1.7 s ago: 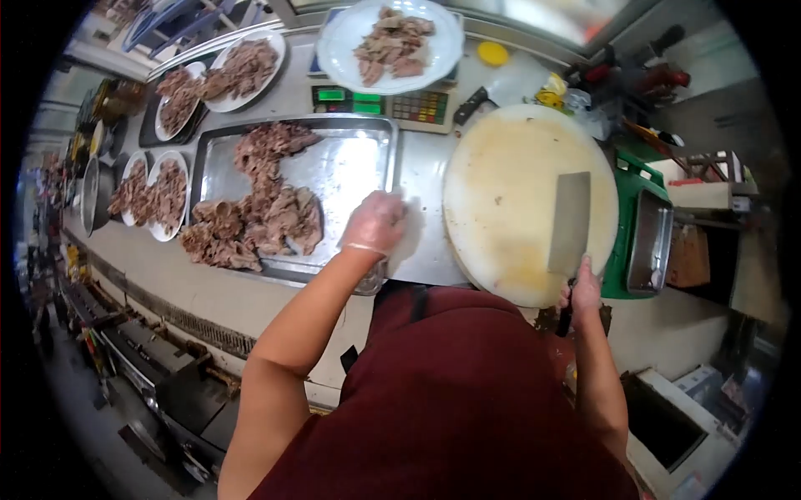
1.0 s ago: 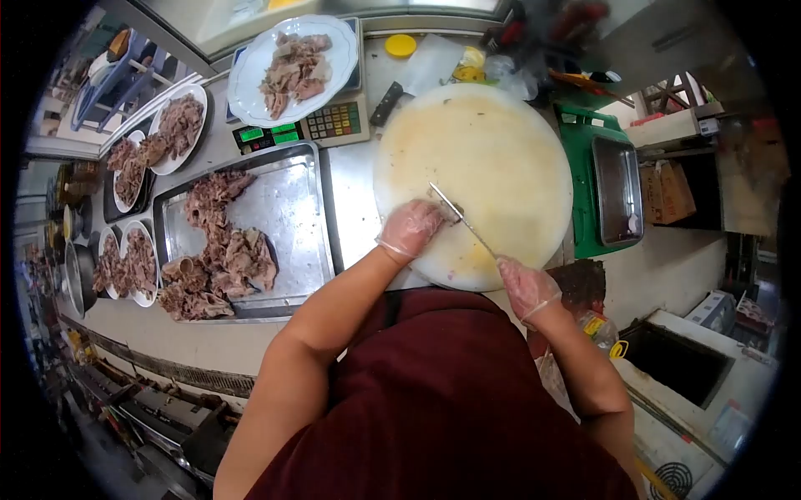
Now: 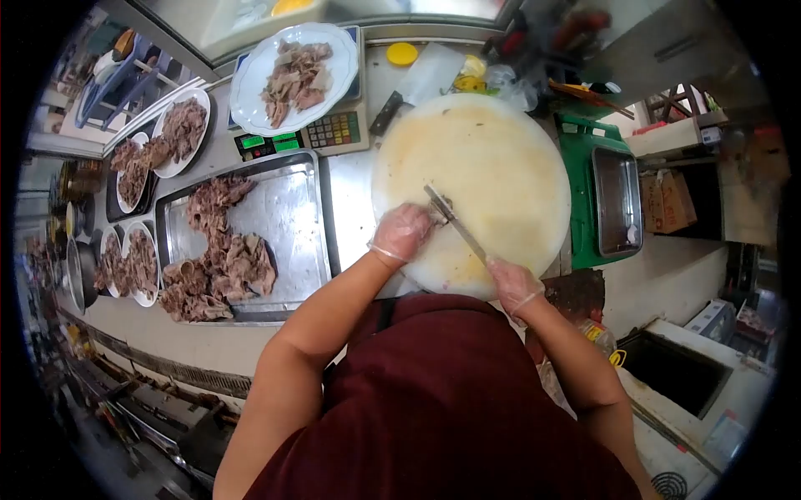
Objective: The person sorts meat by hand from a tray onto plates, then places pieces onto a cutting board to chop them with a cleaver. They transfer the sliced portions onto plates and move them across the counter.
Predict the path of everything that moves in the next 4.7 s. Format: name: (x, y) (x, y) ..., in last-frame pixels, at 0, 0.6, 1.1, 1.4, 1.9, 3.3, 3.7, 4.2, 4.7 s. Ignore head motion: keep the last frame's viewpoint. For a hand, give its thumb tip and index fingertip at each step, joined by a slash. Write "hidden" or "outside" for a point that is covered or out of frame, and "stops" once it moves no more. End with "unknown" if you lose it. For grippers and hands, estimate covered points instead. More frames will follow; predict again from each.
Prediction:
steel cleaver with dark handle: (457, 225) (521, 219) (521, 217) (523, 215) (519, 213) stops
rounded chunk of cooked meat: (252, 264) (252, 264) (252, 264) (252, 264) (253, 257) (297, 204) stops
ragged chunk of cooked meat: (219, 250) (219, 250) (219, 250) (219, 250) (219, 250) (229, 247) (241, 253) (260, 262) (256, 241)
left hand: (430, 228)/(434, 217) (366, 109)/(364, 91) (270, 100)/(268, 90) (320, 132)/(312, 110) (252, 256)/(227, 247) (224, 263)/(203, 237) (238, 266)/(228, 240) (257, 250)/(248, 250) (236, 236)/(234, 229)
right hand: (490, 264)/(487, 262) (522, 276)/(530, 260) (542, 246)/(526, 270) (546, 244)/(532, 265) (546, 237)/(528, 264) (537, 234)/(527, 262) stops

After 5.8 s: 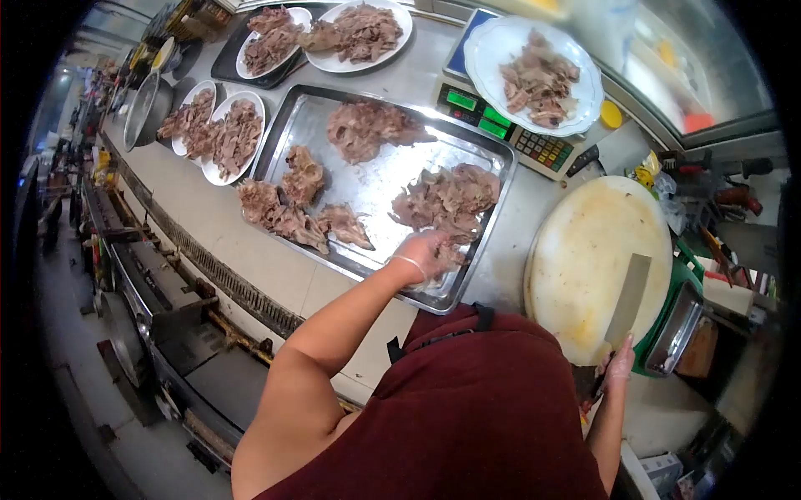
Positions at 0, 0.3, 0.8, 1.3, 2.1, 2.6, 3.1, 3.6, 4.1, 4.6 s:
steel cleaver with dark handle: (628, 302) (627, 302) (626, 303) (625, 302) (623, 299) (635, 325) (625, 303) (611, 288) (622, 309) (628, 289)
large slab of cooked meat: (362, 129) (362, 129) (374, 127) (374, 131) (382, 141) (606, 278) (587, 275) (583, 266) (586, 276) (586, 273)
left hand: (446, 262)/(447, 237) (393, 165)/(381, 155) (357, 129)/(359, 105) (361, 138)/(354, 114) (403, 147)/(423, 93) (611, 281)/(615, 244) (593, 279)/(589, 241) (578, 268)/(569, 236) (614, 262)/(611, 248) (603, 259)/(599, 254)
right hand: (632, 331)/(612, 350) (633, 330)/(613, 349) (631, 333)/(610, 348) (628, 333)/(611, 348) (627, 329)/(611, 346) (633, 354)/(609, 361) (634, 348)/(621, 341) (624, 328)/(618, 329) (627, 347)/(617, 349) (635, 328)/(619, 335)

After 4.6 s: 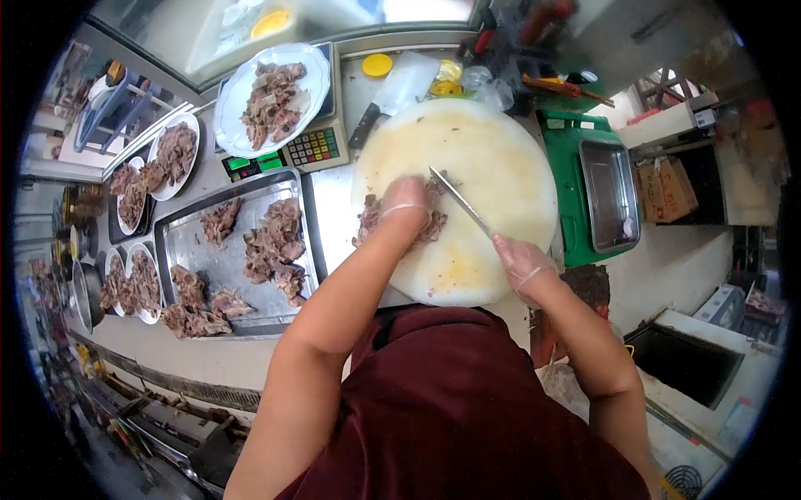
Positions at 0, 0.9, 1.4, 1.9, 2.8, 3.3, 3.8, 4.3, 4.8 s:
steel cleaver with dark handle: (463, 204) (443, 234) (434, 248) (438, 236) (401, 215) (408, 187) (397, 194) (401, 206) (400, 217)
large slab of cooked meat: (425, 217) (402, 238) (400, 254) (415, 250) (414, 269) (419, 244) (417, 246) (415, 254) (412, 257)
left hand: (423, 194)/(421, 193) (393, 245)/(370, 224) (396, 254)/(366, 242) (410, 253)/(381, 243) (419, 260)/(397, 252) (417, 243)/(412, 245) (417, 244)/(405, 252) (418, 244)/(409, 253) (413, 249)/(401, 260)
right hand: (496, 236)/(499, 250) (483, 266)/(486, 269) (483, 281)/(484, 284) (476, 280)/(477, 277) (438, 246)/(444, 262) (453, 232)/(451, 227) (433, 224)/(432, 214) (435, 241)/(440, 242) (436, 251)/(442, 255)

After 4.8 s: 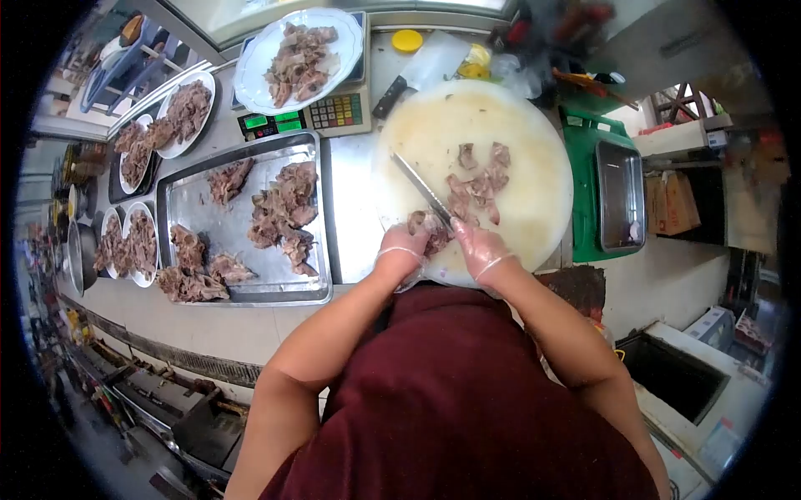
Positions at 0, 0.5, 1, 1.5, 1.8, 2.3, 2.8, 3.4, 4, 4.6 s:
steel cleaver with dark handle: (423, 189) (412, 194) (457, 203) (440, 188) (424, 185) (418, 194) (429, 193) (552, 226) (501, 226) (426, 128)
pile of sliced meat: (478, 184) (478, 184) (478, 184) (478, 184) (478, 184) (478, 184) (478, 184) (499, 181) (507, 179) (402, 69)
left hand: (433, 222)/(417, 234) (434, 253)/(411, 247) (435, 239)/(424, 207) (433, 234)/(422, 209) (432, 232)/(423, 212) (434, 236)/(426, 224) (435, 239)/(431, 227) (481, 220)/(489, 167) (505, 222)/(514, 180) (422, 107)/(415, 58)
right hand: (458, 225)/(460, 232) (444, 233)/(451, 243) (483, 236)/(487, 251) (474, 230)/(474, 229) (456, 225)/(456, 228) (455, 236)/(456, 242) (459, 231)/(465, 240) (569, 251)/(545, 276) (529, 237)/(517, 280) (467, 132)/(453, 181)

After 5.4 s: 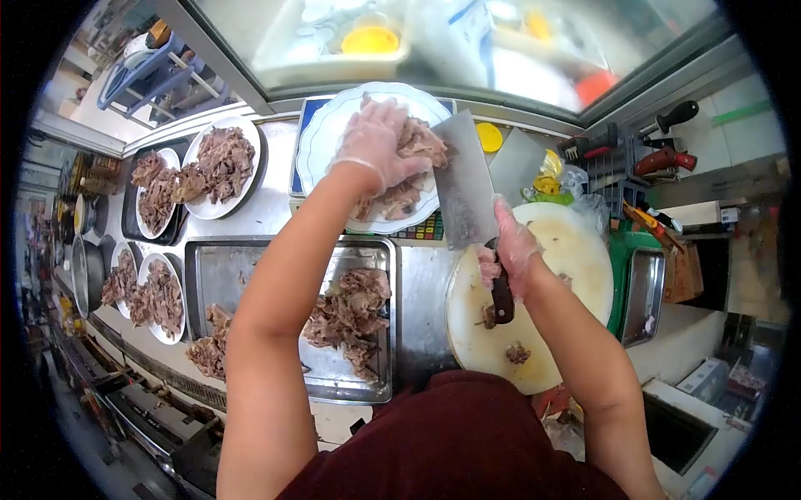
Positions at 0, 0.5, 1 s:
steel cleaver with dark handle: (466, 185) (538, 211) (601, 322)
left hand: (422, 157)/(408, 114) (422, 174)/(427, 134) (500, 344)/(524, 303)
right hand: (501, 197)/(481, 238) (571, 244)/(539, 271) (614, 344)/(589, 363)

